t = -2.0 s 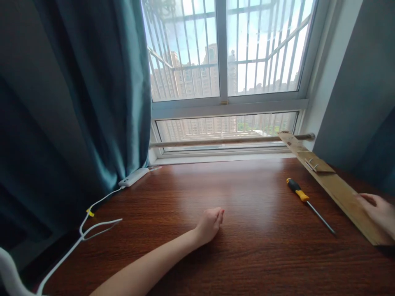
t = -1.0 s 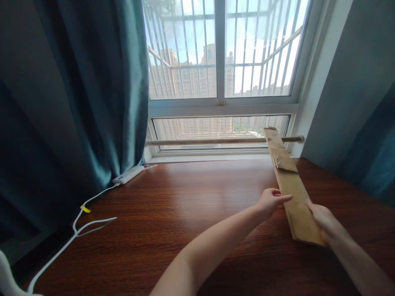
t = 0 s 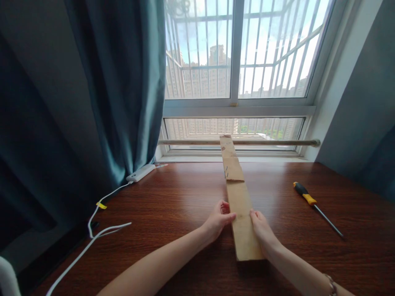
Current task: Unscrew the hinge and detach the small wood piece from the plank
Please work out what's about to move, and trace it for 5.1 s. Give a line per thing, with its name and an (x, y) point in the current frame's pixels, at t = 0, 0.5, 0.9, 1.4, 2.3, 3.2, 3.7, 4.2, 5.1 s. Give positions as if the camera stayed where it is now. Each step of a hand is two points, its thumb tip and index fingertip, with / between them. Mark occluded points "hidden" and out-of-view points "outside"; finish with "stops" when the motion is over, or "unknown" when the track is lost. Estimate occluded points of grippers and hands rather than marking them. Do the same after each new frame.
long wooden plank: (238, 193) (242, 196) (245, 197) stops
small wood piece: (234, 170) (238, 173) (241, 173) (240, 173) (228, 169) (220, 176) stops
black and yellow screwdriver: (313, 203) (313, 203) (313, 203) (313, 203) (313, 203) (313, 203) hidden hidden (250, 162)
left hand: (238, 215)/(229, 209) (241, 216)/(233, 210) (244, 217)/(236, 210) (244, 189)/(233, 171) (235, 178)/(233, 173) (226, 178)/(225, 176) stops
right hand: (250, 209)/(248, 218) (254, 212)/(253, 220) (256, 212)/(256, 220) (247, 180)/(253, 172) (236, 188)/(230, 176) (267, 172)/(265, 170) unknown

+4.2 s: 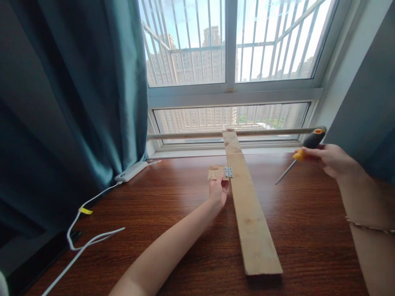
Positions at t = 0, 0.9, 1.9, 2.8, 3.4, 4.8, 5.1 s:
black and yellow screwdriver: hidden (250, 156) (248, 157) (251, 158) (251, 159) (265, 176) (260, 184)

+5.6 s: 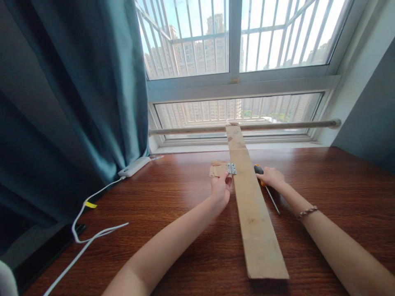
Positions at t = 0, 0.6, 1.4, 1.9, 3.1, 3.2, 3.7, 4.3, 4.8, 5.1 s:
right hand: (255, 174)/(264, 175) (251, 161)/(253, 163) (232, 171)/(232, 172) (245, 155)/(245, 158) (232, 163)/(231, 164) stops

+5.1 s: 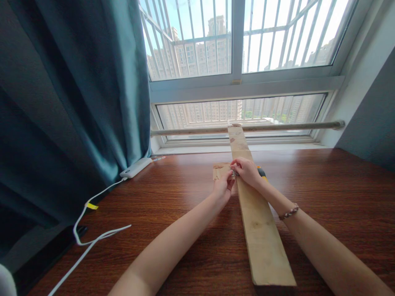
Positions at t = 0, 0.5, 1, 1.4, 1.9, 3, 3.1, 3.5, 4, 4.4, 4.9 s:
black and yellow screwdriver: (265, 178) (265, 178) (265, 178) (265, 178) (265, 178) (265, 178) (265, 178) (274, 187) (278, 166) (275, 152) (264, 156)
dark screws: hidden hidden (254, 158) (272, 180) hidden (286, 190) stops
right hand: (234, 165)/(232, 166) (233, 165)/(231, 165) (252, 152)/(254, 153) (272, 180)/(270, 180) (280, 185)/(281, 188) (284, 182)/(284, 185) (286, 180)/(286, 184) (267, 177)/(268, 178) (283, 159)/(285, 162) (288, 145)/(287, 145) (274, 149)/(274, 150)

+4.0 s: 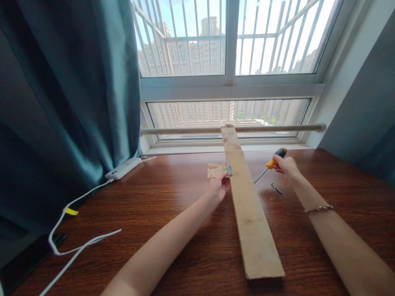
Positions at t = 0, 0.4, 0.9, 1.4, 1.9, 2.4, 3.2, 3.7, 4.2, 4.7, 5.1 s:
black and yellow screwdriver: (270, 165) (267, 151) (258, 154) (252, 151) (253, 155) (251, 156) (254, 158) (254, 158) (252, 159) (255, 158) (255, 154)
right hand: (273, 159)/(275, 162) (278, 146)/(277, 146) (265, 149)/(265, 150) (259, 150)/(260, 142) (256, 149)/(259, 150) (252, 152)/(256, 154) (256, 151)/(260, 157) (254, 151)/(260, 146) (252, 153)/(259, 154) (256, 149)/(261, 154) (259, 147)/(261, 151)

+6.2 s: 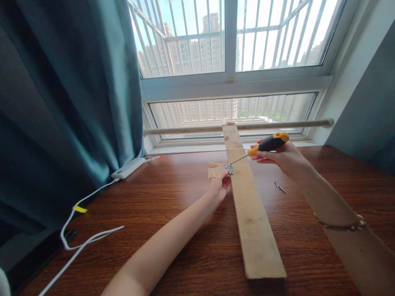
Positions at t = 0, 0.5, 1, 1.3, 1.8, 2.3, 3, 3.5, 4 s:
black and yellow screwdriver: (251, 152) (255, 152) (282, 151) (266, 174) (264, 182) (262, 182) stops
right hand: (257, 153)/(257, 144) (259, 145)/(262, 146) (281, 136)/(280, 145) (257, 164)/(263, 164) (255, 173)/(262, 171) (254, 173)/(261, 172) (247, 162)/(245, 161) (238, 172)/(230, 171) (236, 172)/(230, 171)

